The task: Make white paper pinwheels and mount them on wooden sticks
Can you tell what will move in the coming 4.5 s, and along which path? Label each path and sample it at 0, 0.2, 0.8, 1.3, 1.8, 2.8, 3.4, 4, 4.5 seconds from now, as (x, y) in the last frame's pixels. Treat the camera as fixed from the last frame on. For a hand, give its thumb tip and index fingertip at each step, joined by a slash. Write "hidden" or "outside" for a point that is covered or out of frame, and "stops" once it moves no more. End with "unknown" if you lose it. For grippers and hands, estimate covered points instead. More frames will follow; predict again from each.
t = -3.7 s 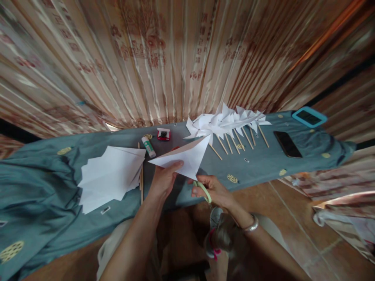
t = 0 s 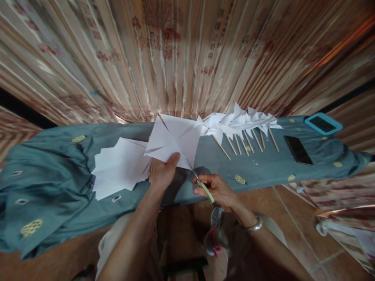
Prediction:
white paper square with diagonal cuts: (174, 141) (174, 142) (177, 143) (179, 143) (180, 145) (184, 147) (186, 147) stops
left hand: (178, 157)/(171, 147) (177, 155)/(172, 149) (179, 156)/(172, 148) (182, 156)/(177, 153) (183, 158)/(178, 154) (185, 160)/(181, 152) (187, 161)/(184, 155) stops

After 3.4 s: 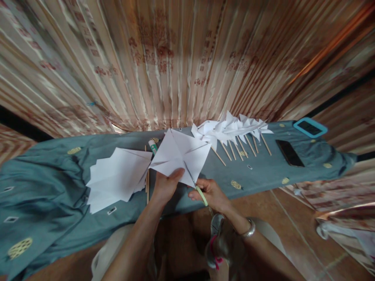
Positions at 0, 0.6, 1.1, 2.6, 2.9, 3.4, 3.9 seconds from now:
white paper square with diagonal cuts: (182, 155) (183, 157) (182, 157) (176, 163) (180, 172) stops
green-handled scissors: (196, 186) (196, 185) (196, 186) (216, 171) (221, 168) stops
left hand: (182, 169)/(180, 163) (183, 170)/(181, 166) (183, 170)/(181, 165) (179, 175)/(175, 167) (183, 178)/(179, 174) (180, 182)/(173, 173) (173, 189)/(180, 179)
right hand: (187, 198)/(188, 194) (187, 196)/(190, 195) (187, 195)/(190, 195) (218, 179)/(224, 163) (224, 173)/(224, 165) (197, 191)/(190, 174) (189, 177)/(184, 169)

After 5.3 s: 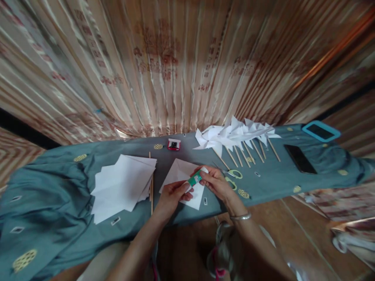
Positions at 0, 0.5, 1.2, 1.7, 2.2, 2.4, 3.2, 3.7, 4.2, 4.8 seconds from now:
green and white glue stick: (196, 179) (220, 164) (192, 175) (190, 175) (187, 178) (187, 178) (186, 177) (185, 178) (198, 172) (203, 172)
left hand: (192, 184)/(192, 184) (194, 193)/(194, 186) (204, 213)/(206, 204) (205, 212)/(207, 202) (206, 211)/(207, 203) (206, 211)/(208, 203) (206, 211)/(208, 204) (206, 211)/(208, 203) (206, 211)/(208, 203) (180, 180)/(184, 176)
right hand: (199, 173)/(195, 173) (226, 157)/(220, 158) (190, 177)/(190, 173) (188, 177)/(188, 169) (192, 179)/(184, 170) (193, 178)/(183, 173) (189, 177)/(191, 176) (182, 175)/(193, 174) (202, 165)/(205, 168) (212, 174)/(208, 170)

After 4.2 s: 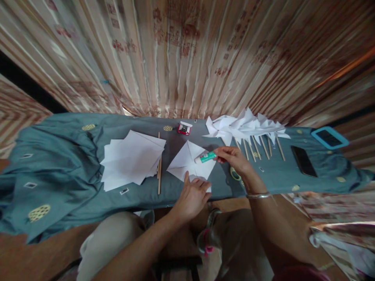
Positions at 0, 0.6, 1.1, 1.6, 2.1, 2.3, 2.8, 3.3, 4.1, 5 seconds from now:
green and white glue stick: (207, 157) (212, 157) (210, 166) (206, 168) (176, 147) (168, 144) (174, 145) (175, 150) stops
white glue stick cap: hidden hidden (197, 165) (192, 167) (166, 151) (159, 149) (165, 153) (170, 157) stops
left hand: (209, 194)/(212, 187) (192, 161)/(193, 159) (196, 163)/(193, 159) (196, 170)/(193, 164) (173, 155)/(169, 149) (164, 152)/(160, 146) (178, 163)/(176, 153) (191, 186)/(194, 179) (193, 185)/(194, 180) (191, 185)/(197, 173)
right hand: (213, 151)/(214, 155) (223, 160)/(218, 156) (220, 170)/(217, 163) (217, 171)/(213, 165) (212, 168)/(208, 162) (207, 188)/(203, 171) (204, 194)/(200, 174) (204, 193)/(200, 174) (203, 195)/(201, 175) (200, 178)/(198, 180)

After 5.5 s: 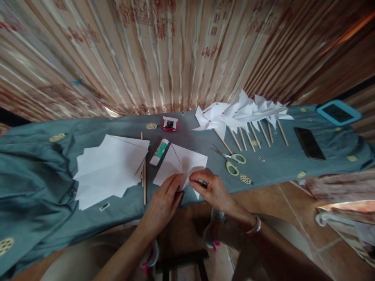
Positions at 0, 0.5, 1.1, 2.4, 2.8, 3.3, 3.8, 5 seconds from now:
right hand: (191, 182)/(188, 183) (196, 185)/(192, 181) (194, 184)/(187, 182) (192, 184)/(184, 176) (191, 184)/(185, 176) (191, 184)/(185, 176) (190, 181)/(183, 171) (191, 175)/(182, 170)

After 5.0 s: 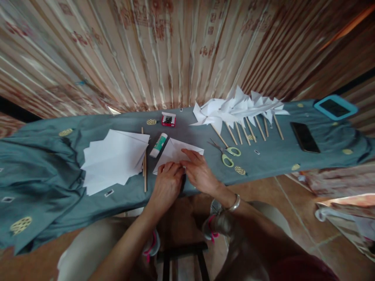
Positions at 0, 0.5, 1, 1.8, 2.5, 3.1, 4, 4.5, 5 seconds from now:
white paper square with diagonal cuts: (178, 158) (180, 160) (188, 161) (191, 166) (192, 165) (193, 166) (191, 164) stops
left hand: (181, 175)/(185, 171) (181, 175)/(186, 169) (180, 172)/(186, 169) (179, 172)/(188, 169) (190, 178)/(190, 170) stops
right hand: (188, 166)/(179, 161) (197, 150)/(192, 143) (208, 167)/(205, 160) (212, 187)/(202, 173) (214, 184)/(204, 176) (213, 181)/(202, 181) (198, 170)/(195, 165) stops

